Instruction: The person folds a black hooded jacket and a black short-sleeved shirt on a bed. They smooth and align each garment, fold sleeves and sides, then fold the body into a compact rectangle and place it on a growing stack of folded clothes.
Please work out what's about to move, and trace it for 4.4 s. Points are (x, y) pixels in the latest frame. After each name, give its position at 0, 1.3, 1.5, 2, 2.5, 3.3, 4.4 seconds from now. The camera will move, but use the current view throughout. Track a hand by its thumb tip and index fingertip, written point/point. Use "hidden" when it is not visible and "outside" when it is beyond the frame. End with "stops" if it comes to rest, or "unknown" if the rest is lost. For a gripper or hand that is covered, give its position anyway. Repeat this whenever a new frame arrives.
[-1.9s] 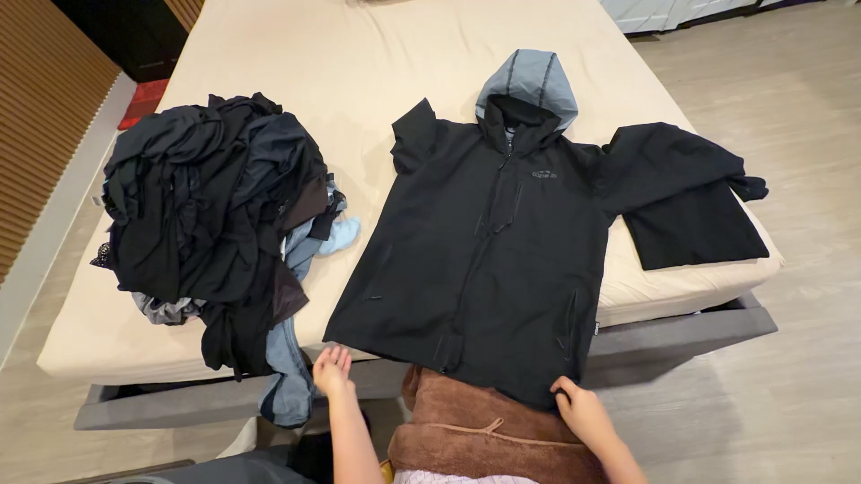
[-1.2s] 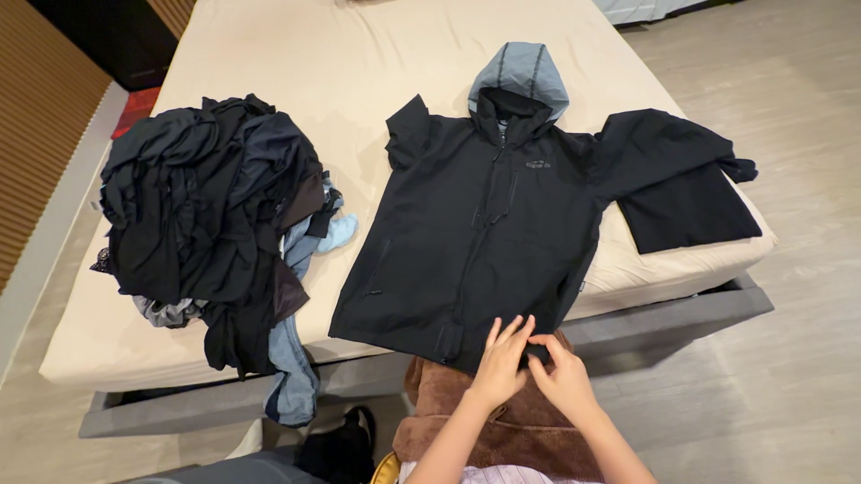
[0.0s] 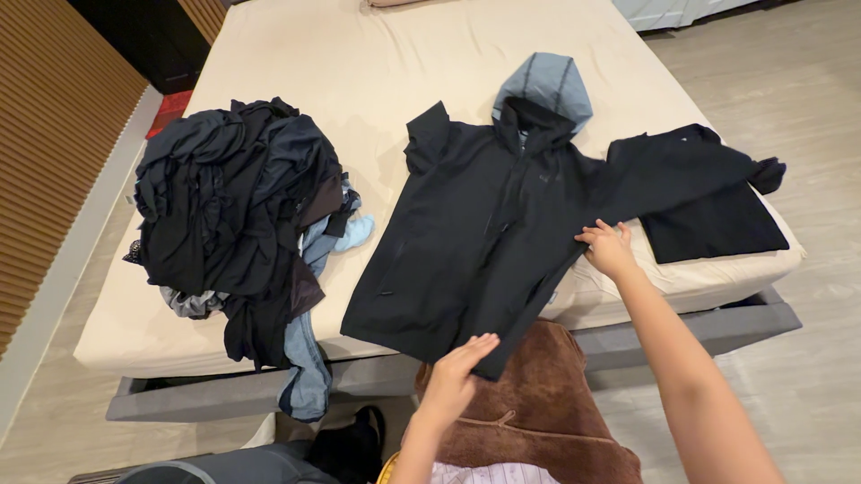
black jacket with grey hood: (495, 229) (547, 254) (555, 303) (541, 201) (574, 2) (523, 190) (514, 198)
left hand: (465, 376)/(495, 341) (275, 345)/(272, 333) (236, 348)/(237, 340) (338, 103)/(325, 88) outside (377, 284)/(381, 272) (390, 285)/(382, 278)
right hand: (588, 249)/(577, 237) (759, 222)/(771, 208) (701, 202)/(704, 187) outside (819, 43)/(814, 23) (664, 298)/(668, 273) (620, 340)/(631, 330)

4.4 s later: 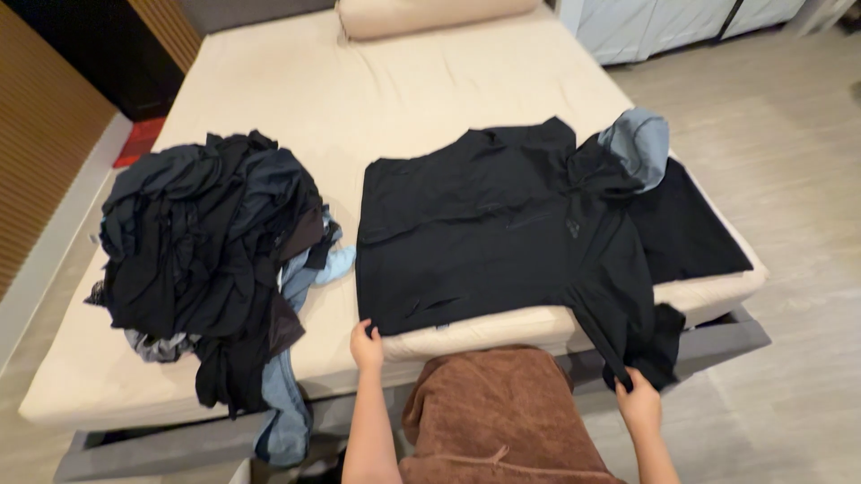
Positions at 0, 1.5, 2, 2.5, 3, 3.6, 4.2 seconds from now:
black jacket with grey hood: (500, 226) (502, 227) (498, 232) (500, 235) (499, 234) (492, 204) (491, 211)
left hand: (376, 318)/(367, 310) (366, 331)/(361, 318) (364, 340)/(358, 329) (353, 347)/(347, 334) (355, 331)/(340, 331) (346, 224)/(348, 230) (358, 267)/(337, 262)
right hand: (614, 369)/(623, 358) (747, 450)/(763, 447) (859, 431)/(839, 419) outside (760, 169)/(776, 153) (592, 29)/(620, 4) (608, 192)/(616, 196)

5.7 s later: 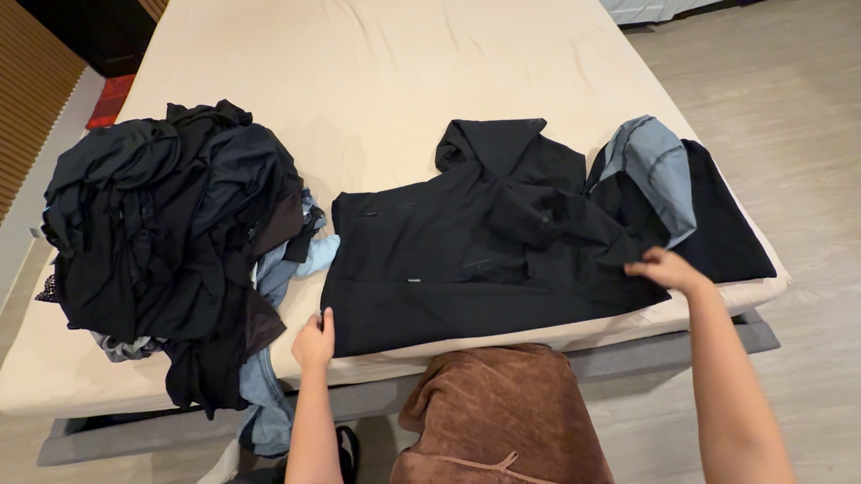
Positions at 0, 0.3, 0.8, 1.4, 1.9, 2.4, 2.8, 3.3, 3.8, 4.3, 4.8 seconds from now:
left hand: (329, 310)/(321, 322) (338, 288)/(321, 294) (312, 296)/(303, 304) (332, 286)/(321, 291) (332, 300)/(314, 310) (335, 314)/(316, 325) (335, 326)/(321, 338) (358, 304)/(335, 290) (417, 262)/(447, 265) (418, 263)/(412, 236) (362, 259)/(346, 238)
right hand: (622, 267)/(634, 263) (594, 222)/(614, 207) (622, 168)/(623, 168) (575, 219)/(607, 196) (612, 257)/(634, 248) (632, 260)/(640, 262) (637, 261)/(647, 263) (523, 247)/(533, 232) (457, 264)/(455, 273) (587, 250)/(592, 208) (606, 215)/(605, 206)

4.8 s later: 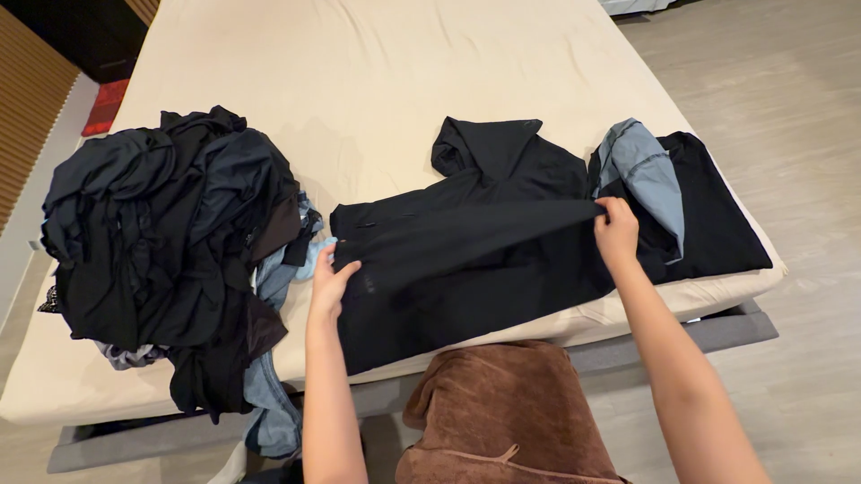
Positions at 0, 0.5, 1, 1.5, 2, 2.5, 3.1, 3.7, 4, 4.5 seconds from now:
black jacket with grey hood: (490, 249) (489, 256) (492, 256) (484, 252) (484, 260) (486, 255) (490, 253) (483, 247) (481, 248) (496, 285)
left hand: (359, 264)/(343, 244) (356, 315)/(335, 300) (354, 313)/(327, 298) (389, 324)/(369, 301) (366, 306)/(349, 289) (347, 247)/(336, 233) (353, 235)/(342, 208) (338, 235)/(330, 229) (319, 249)/(301, 245) (308, 291)/(304, 286)
right hand: (601, 214)/(599, 205) (605, 262)/(600, 255) (594, 283)/(595, 281) (523, 284)/(529, 252) (538, 278)/(549, 249) (538, 209)/(545, 183) (459, 166)/(436, 152) (486, 112)/(497, 95) (576, 12)/(589, 2) (795, 126)/(822, 110)

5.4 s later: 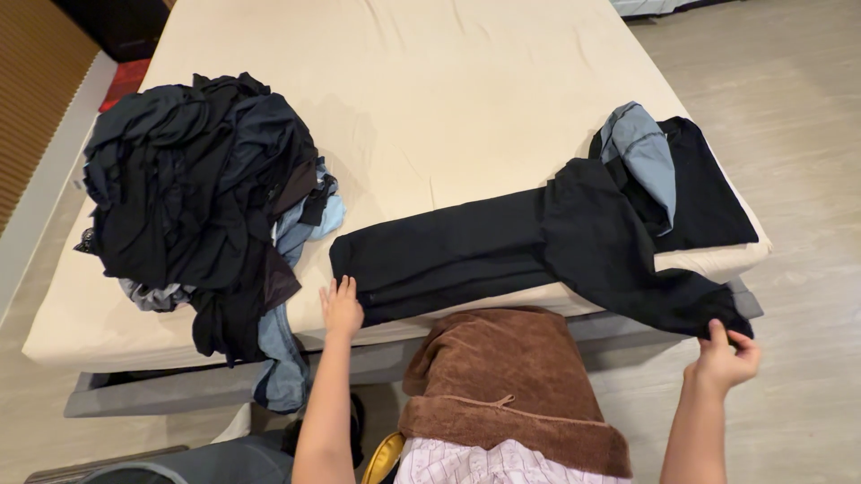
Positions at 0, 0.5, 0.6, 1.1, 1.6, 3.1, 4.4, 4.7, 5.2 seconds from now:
left hand: (357, 302)/(350, 275) (443, 280)/(441, 258) (443, 278)/(439, 260) (527, 287)/(518, 263) (507, 254)/(509, 262) (487, 238)/(490, 243) (448, 253)/(448, 221) (476, 281)/(469, 238) (475, 280)/(482, 264)
right hand: (716, 316)/(739, 328) (638, 301)/(653, 292) (617, 302)/(624, 294) (542, 305)/(553, 290) (550, 292)/(554, 283) (518, 276)/(524, 278) (524, 268)/(537, 269) (514, 279)/(521, 257) (510, 283)/(496, 268)

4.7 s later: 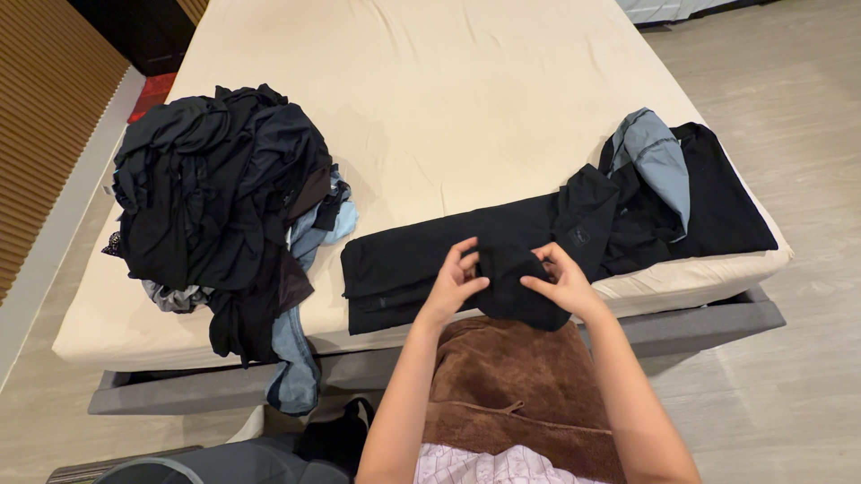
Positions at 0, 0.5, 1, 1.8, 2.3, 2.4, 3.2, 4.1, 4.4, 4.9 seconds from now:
left hand: (486, 283)/(479, 241) (484, 281)/(491, 266) (477, 296)/(471, 287) (478, 298)/(465, 285) (432, 285)/(409, 269) (405, 275)/(379, 260) (375, 259)/(352, 247) (405, 255)/(384, 236) stops
right hand: (523, 282)/(530, 260) (519, 285)/(505, 270) (522, 254)/(520, 250) (559, 216)/(536, 205) (616, 230)/(609, 217) (622, 229)/(624, 218) (582, 188)/(594, 188) (504, 234)/(514, 204) (521, 241)/(532, 210) (597, 168)/(609, 157)

